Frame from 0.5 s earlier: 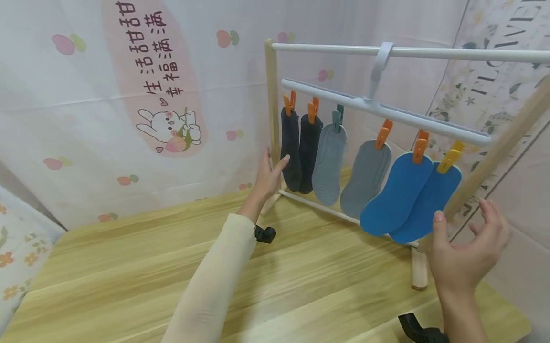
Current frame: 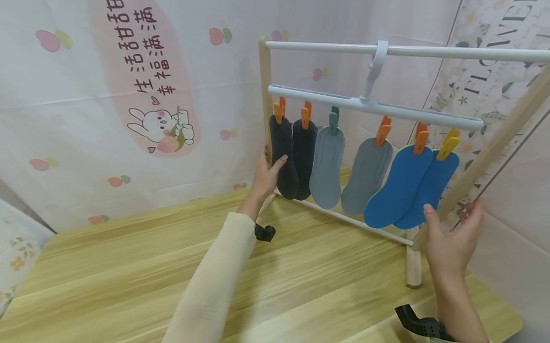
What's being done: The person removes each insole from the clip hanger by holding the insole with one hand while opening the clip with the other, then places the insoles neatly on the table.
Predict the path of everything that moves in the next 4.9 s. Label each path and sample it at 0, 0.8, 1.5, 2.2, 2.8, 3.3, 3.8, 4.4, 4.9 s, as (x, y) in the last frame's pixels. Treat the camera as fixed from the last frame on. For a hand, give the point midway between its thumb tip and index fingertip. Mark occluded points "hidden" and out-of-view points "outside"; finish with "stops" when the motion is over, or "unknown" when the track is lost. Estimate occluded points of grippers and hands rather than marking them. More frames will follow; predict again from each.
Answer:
wooden drying rack with white rails: (365, 139) (363, 138) (346, 138) (326, 137) (299, 135) (276, 133) (260, 131) (236, 134) (217, 134)
white hanger with colored clips: (364, 106) (363, 106) (347, 106) (323, 109) (295, 108) (274, 107) (256, 106) (234, 106) (212, 105)
blue insole: (431, 189) (430, 192) (417, 193) (395, 185) (363, 179) (343, 171) (324, 166) (306, 161) (285, 158)
blue insole: (400, 187) (394, 191) (382, 192) (364, 188) (335, 183) (319, 176) (302, 173) (283, 170) (265, 168)
left hand: (277, 149) (274, 153) (256, 158) (237, 165) (214, 174) (196, 178) (182, 179) (160, 182) (141, 185)
right hand: (461, 202) (438, 195) (421, 194) (398, 189) (376, 180) (355, 173) (339, 168) (317, 163) (299, 158)

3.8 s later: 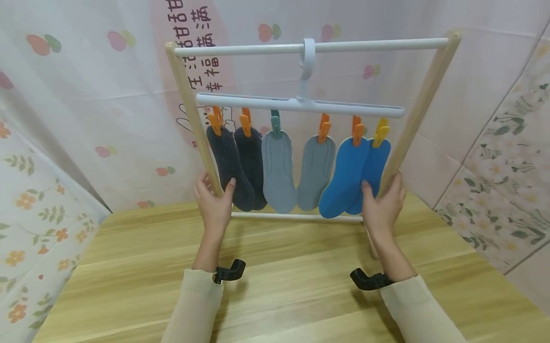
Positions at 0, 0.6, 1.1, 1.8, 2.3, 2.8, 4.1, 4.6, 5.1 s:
wooden drying rack with white rails: (302, 131) (278, 133) (259, 132) (255, 130) (253, 131) (253, 130) (248, 132) stops
white hanger with colored clips: (301, 105) (278, 104) (257, 103) stops
blue insole: (372, 172) (351, 166) (329, 162) (326, 154) (321, 156) (328, 157) (326, 165) stops
blue insole: (345, 178) (324, 173) (305, 169) (304, 162) (298, 164) (302, 165) (298, 169) stops
left hand: (222, 175) (202, 176) (185, 178) (184, 179) (181, 180) (181, 181) (223, 179) (292, 210) (326, 208)
right hand: (387, 176) (361, 168) (341, 162) (330, 157) (332, 159) (327, 162) (338, 131) (336, 134) (338, 136)

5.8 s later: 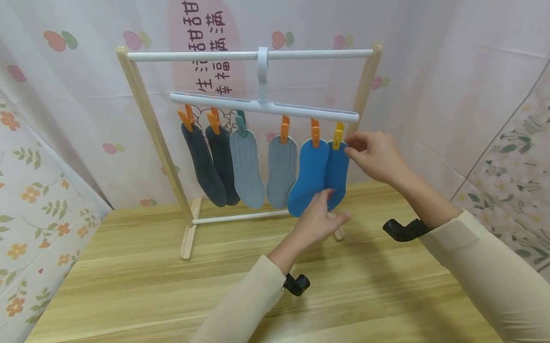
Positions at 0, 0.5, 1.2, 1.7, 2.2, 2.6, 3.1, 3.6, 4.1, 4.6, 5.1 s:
blue insole: (337, 175) (335, 180) (333, 185) (334, 188) (337, 188) (337, 187) (334, 187) (332, 188) (331, 191) (329, 199) (327, 212)
left hand: (344, 200) (333, 199) (323, 203) (328, 213) (330, 212) (331, 212) (327, 212) (325, 212) (324, 215) (321, 224) (321, 235)
right hand: (348, 146) (348, 149) (347, 150) (348, 141) (343, 132) (343, 122) (339, 120) (337, 119) stops

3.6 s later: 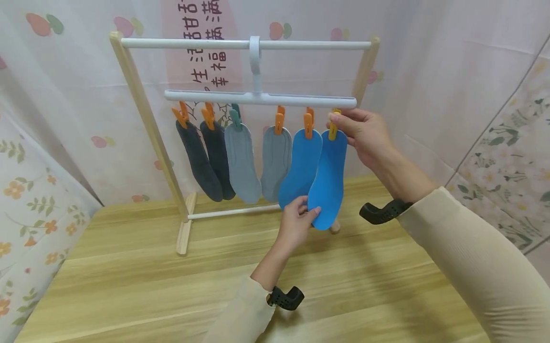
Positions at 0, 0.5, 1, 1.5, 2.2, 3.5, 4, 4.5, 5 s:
blue insole: (328, 181) (327, 184) (325, 193) (323, 205) (316, 215) (318, 228) stops
left hand: (322, 204) (321, 207) (318, 217) (318, 227) (313, 232) (318, 242) (321, 245) (322, 245) (314, 245)

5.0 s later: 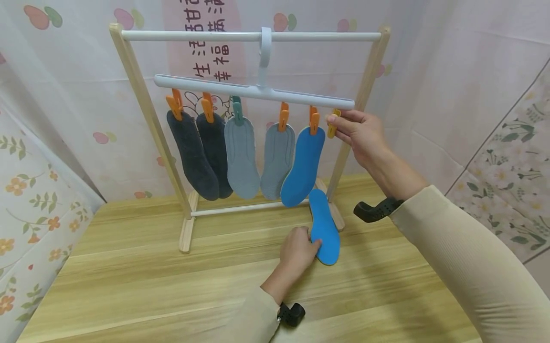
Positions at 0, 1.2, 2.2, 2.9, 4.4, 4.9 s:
blue insole: (303, 167) (308, 168) (309, 176) (307, 181) stops
left hand: (319, 244) (291, 194) (298, 197) stops
right hand: (333, 113) (336, 114) (333, 116) (332, 119) (314, 138) (313, 124)

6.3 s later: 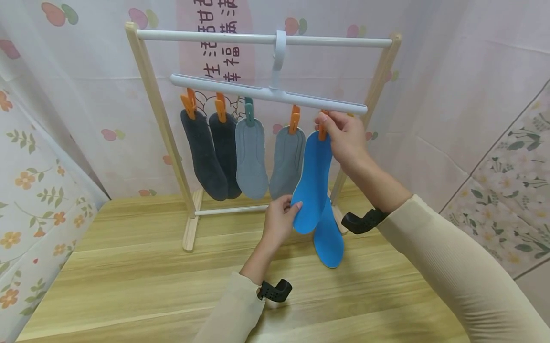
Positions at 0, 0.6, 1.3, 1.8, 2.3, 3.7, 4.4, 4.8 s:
blue insole: (313, 184) (312, 183) (312, 191) (318, 206) (314, 222) (306, 230) stops
left hand: (305, 202) (303, 202) (304, 211) (313, 222) (309, 231) (300, 244) stops

